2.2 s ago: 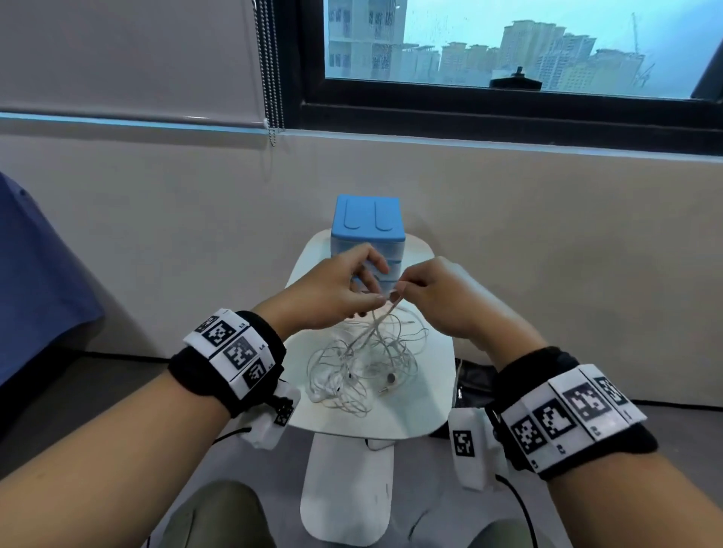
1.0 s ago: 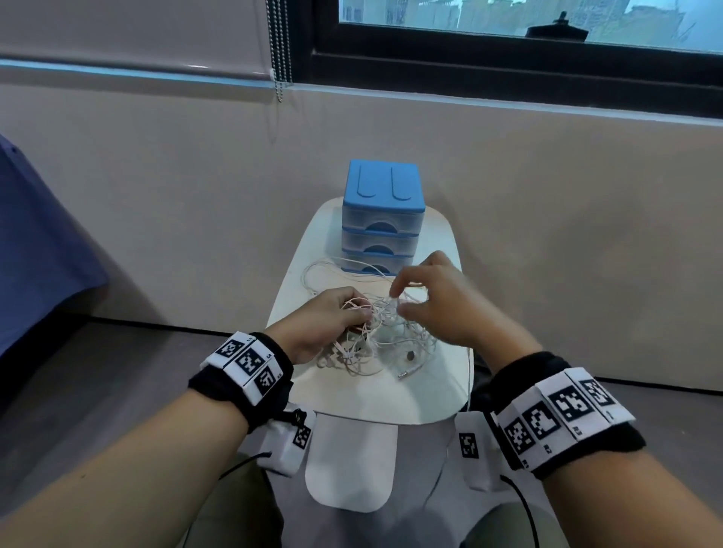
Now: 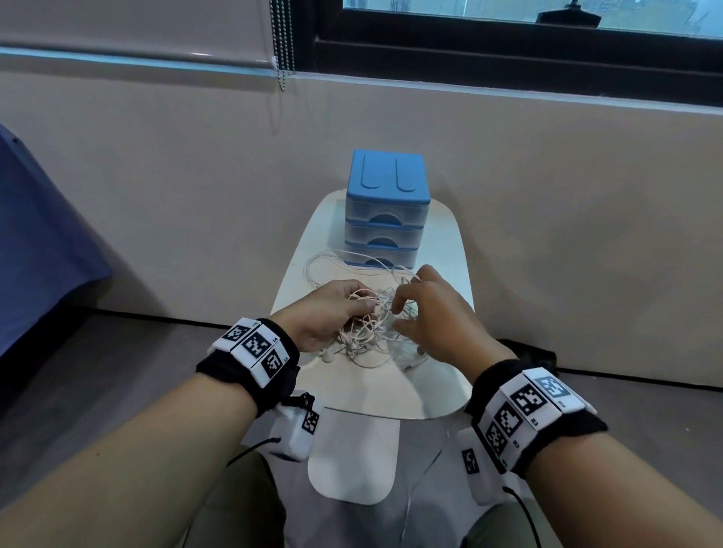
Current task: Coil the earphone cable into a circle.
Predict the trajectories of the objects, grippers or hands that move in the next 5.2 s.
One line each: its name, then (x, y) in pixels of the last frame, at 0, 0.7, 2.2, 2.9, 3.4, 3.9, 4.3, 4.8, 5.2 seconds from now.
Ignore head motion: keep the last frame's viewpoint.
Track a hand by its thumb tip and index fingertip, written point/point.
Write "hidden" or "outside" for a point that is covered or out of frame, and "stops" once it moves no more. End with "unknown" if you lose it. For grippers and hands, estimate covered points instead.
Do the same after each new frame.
tangled bunch of white earphones: (371, 325) (379, 331) (380, 334) (370, 332) (373, 331) (377, 340) (373, 337) (374, 336) (375, 332)
cream flat-cable earphones: hidden hidden (440, 220) (436, 192) (440, 203) (420, 237) (443, 242) (438, 231) (443, 225)
left hand: (373, 304)/(378, 304) (374, 316)/(377, 313) (398, 304)/(396, 283) (400, 294)/(398, 290) (388, 262)/(398, 282) (406, 281)/(411, 296) (392, 279)/(395, 288) (398, 278)/(397, 286) (394, 263)/(389, 264)
right hand: (390, 324)/(394, 312) (408, 304)/(416, 305) (424, 150)/(425, 171) (468, 106)/(462, 130) (474, 205)/(471, 207) (395, 257)/(408, 272) (427, 245)/(436, 256) (414, 236)/(424, 254) (415, 220)/(417, 238)

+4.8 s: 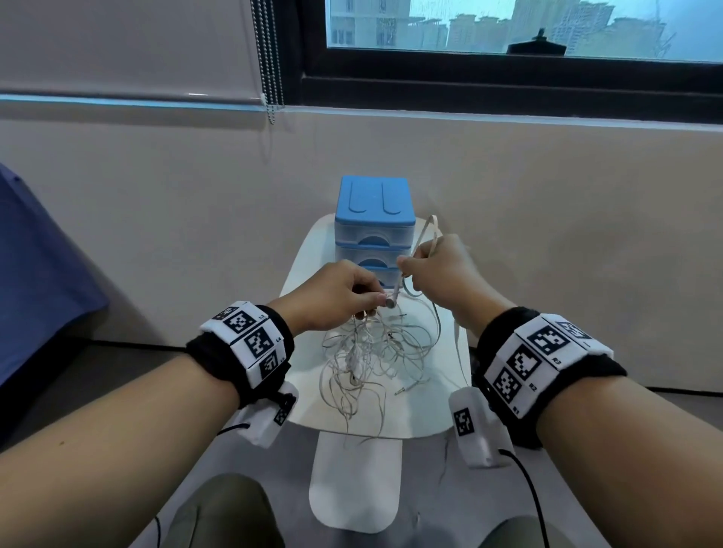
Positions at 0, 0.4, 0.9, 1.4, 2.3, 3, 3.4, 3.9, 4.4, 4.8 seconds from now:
cream flat-cable earphones: (423, 251) (426, 245) (434, 239) (431, 188) (443, 251) (398, 256) (427, 213) (409, 276) (439, 216) (412, 240)
left hand: (386, 298)/(386, 305) (382, 283)/(377, 284) (387, 298)/(389, 297) (393, 323)/(396, 290) (362, 266)/(361, 299) (383, 287)/(377, 304) (379, 302)/(381, 313) (372, 273)/(372, 296) (357, 286)/(376, 261) (423, 215)/(433, 226)
right hand: (401, 257)/(411, 273) (400, 242)/(403, 258) (412, 236)/(407, 246) (405, 174)/(402, 197) (474, 227)/(460, 217) (387, 227)/(407, 243) (430, 144)/(432, 171) (400, 241)/(412, 256) (423, 151)/(426, 174) (423, 184)/(406, 148)

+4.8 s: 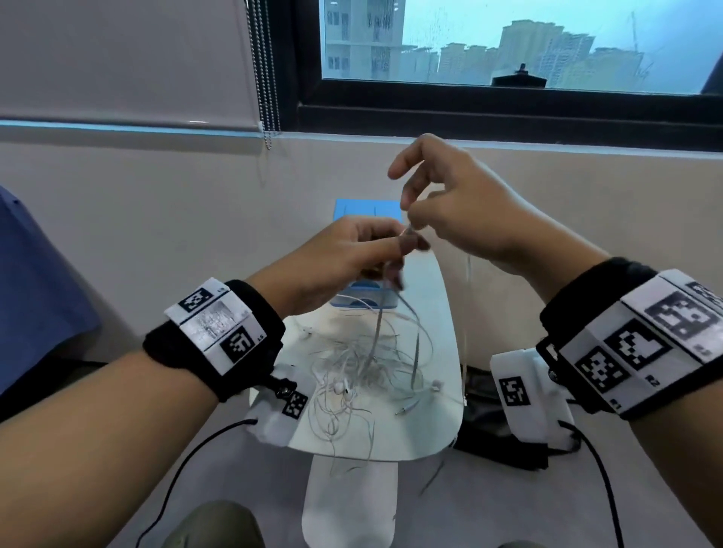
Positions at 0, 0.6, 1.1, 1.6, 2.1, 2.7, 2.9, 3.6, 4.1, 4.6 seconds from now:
cream flat-cable earphones: (401, 266) (403, 203) (397, 137) (457, 213) (430, 211) (413, 238) (398, 275) (365, 298) (363, 303) (375, 329)
left hand: (412, 242)/(421, 251) (357, 203)/(371, 228) (405, 278)/(407, 257) (415, 281)/(403, 304) (398, 195)/(398, 232) (422, 165)/(425, 187) (389, 173)/(392, 191) (311, 317)/(320, 321) (320, 314)/(319, 310) (332, 309)/(335, 298)
right hand: (411, 213)/(395, 180) (445, 226)/(447, 240) (449, 141)/(445, 159) (519, 138)/(509, 138) (516, 307)/(512, 247) (428, 196)/(386, 224) (376, 302)/(368, 297) (405, 316)/(403, 311) (403, 332)/(399, 303) (399, 328)/(403, 275)

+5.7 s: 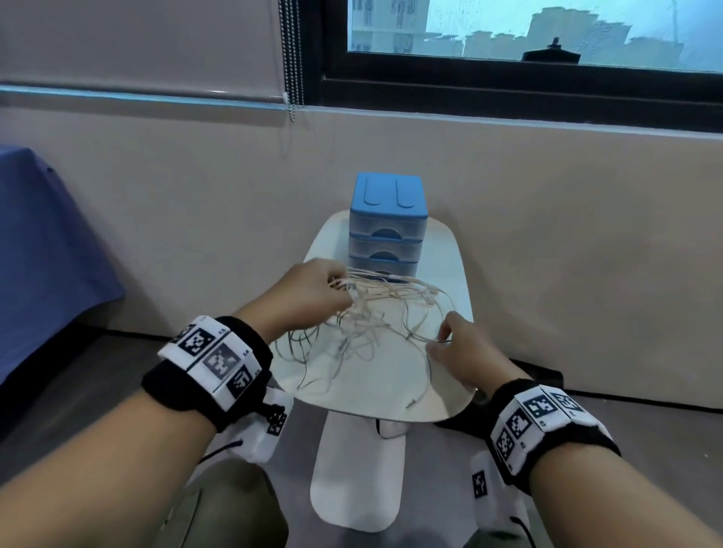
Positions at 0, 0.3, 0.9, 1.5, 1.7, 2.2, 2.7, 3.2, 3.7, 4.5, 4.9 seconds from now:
tangled bunch of white earphones: (345, 320) (365, 271) (377, 224) (369, 275) (367, 286) (361, 299) (371, 310) (384, 323) (381, 335) (398, 349) (408, 344)
left hand: (343, 298)/(339, 301) (368, 249)/(367, 250) (371, 206)/(380, 202) (368, 258)/(385, 251) (366, 269)/(382, 264) (359, 284)/(371, 273) (334, 306)/(373, 283) (350, 316)/(365, 276) (363, 327)/(377, 281) (348, 302)/(361, 301) (389, 314)/(391, 329)
right hand: (431, 340)/(443, 339) (429, 340)/(442, 338) (432, 337)/(441, 319) (399, 333)/(395, 323) (398, 355)/(377, 331) (406, 316)/(399, 325) (431, 315)/(429, 324) (424, 339)/(424, 342) (439, 305)/(430, 300) (416, 328)/(413, 324) (422, 326)/(422, 321)

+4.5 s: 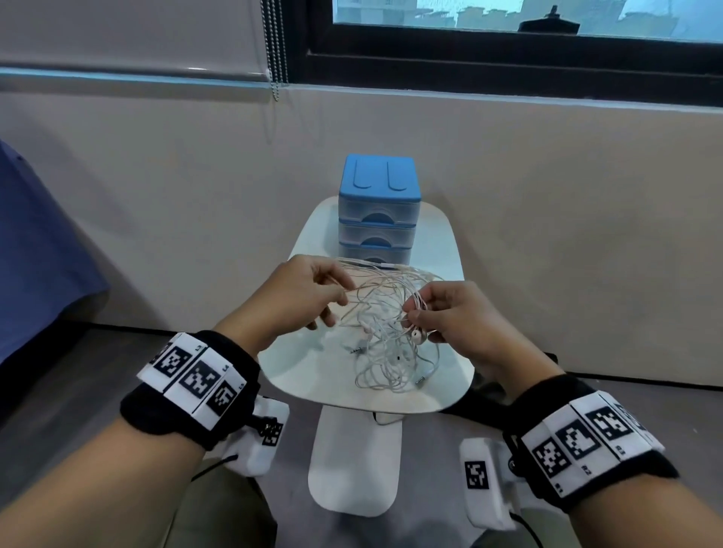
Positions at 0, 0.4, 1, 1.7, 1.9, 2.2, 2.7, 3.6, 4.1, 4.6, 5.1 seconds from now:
tangled bunch of white earphones: (393, 339) (404, 334) (405, 324) (413, 311) (418, 291) (416, 271) (418, 277) (415, 285) (415, 287) (397, 318) (369, 335)
left hand: (339, 292)/(353, 291) (382, 305)/(384, 320) (357, 279)/(356, 281) (392, 299)/(405, 241) (406, 254)/(406, 236) (385, 230)/(379, 234) (355, 236)/(354, 243) (391, 293)/(382, 290) (386, 263)/(381, 285) (369, 261)/(375, 283) (352, 329)/(366, 316)
right hand: (411, 318)/(408, 313) (417, 315)/(417, 310) (430, 299)/(430, 301) (430, 277)/(428, 280) (430, 254)/(422, 258) (430, 226)/(420, 232) (439, 224)/(428, 235) (432, 226)/(424, 235) (445, 233)/(433, 242) (406, 261)/(403, 259) (378, 334)/(376, 325)

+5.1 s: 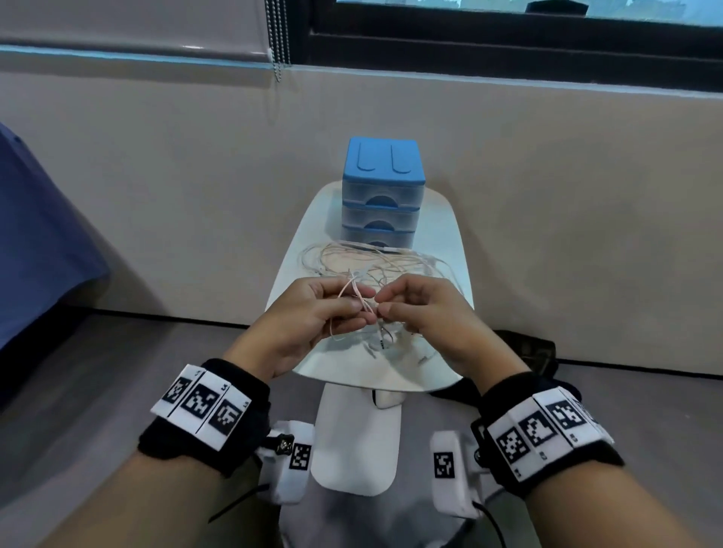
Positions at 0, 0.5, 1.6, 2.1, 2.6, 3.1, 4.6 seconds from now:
tangled bunch of white earphones: (373, 314) (377, 315) (396, 325) (398, 296) (415, 275) (373, 276) (350, 317)
left hand: (357, 308)/(370, 296) (360, 325)/(370, 309) (373, 313)/(361, 325) (356, 281)/(358, 297) (404, 287)/(439, 248) (373, 258)/(368, 258) (334, 306)/(348, 310)
right hand: (382, 314)/(380, 305) (385, 332)/(386, 329) (370, 292)/(367, 291) (437, 172)/(431, 182) (432, 83)/(431, 155) (436, 242)/(446, 229) (369, 297)/(363, 292)

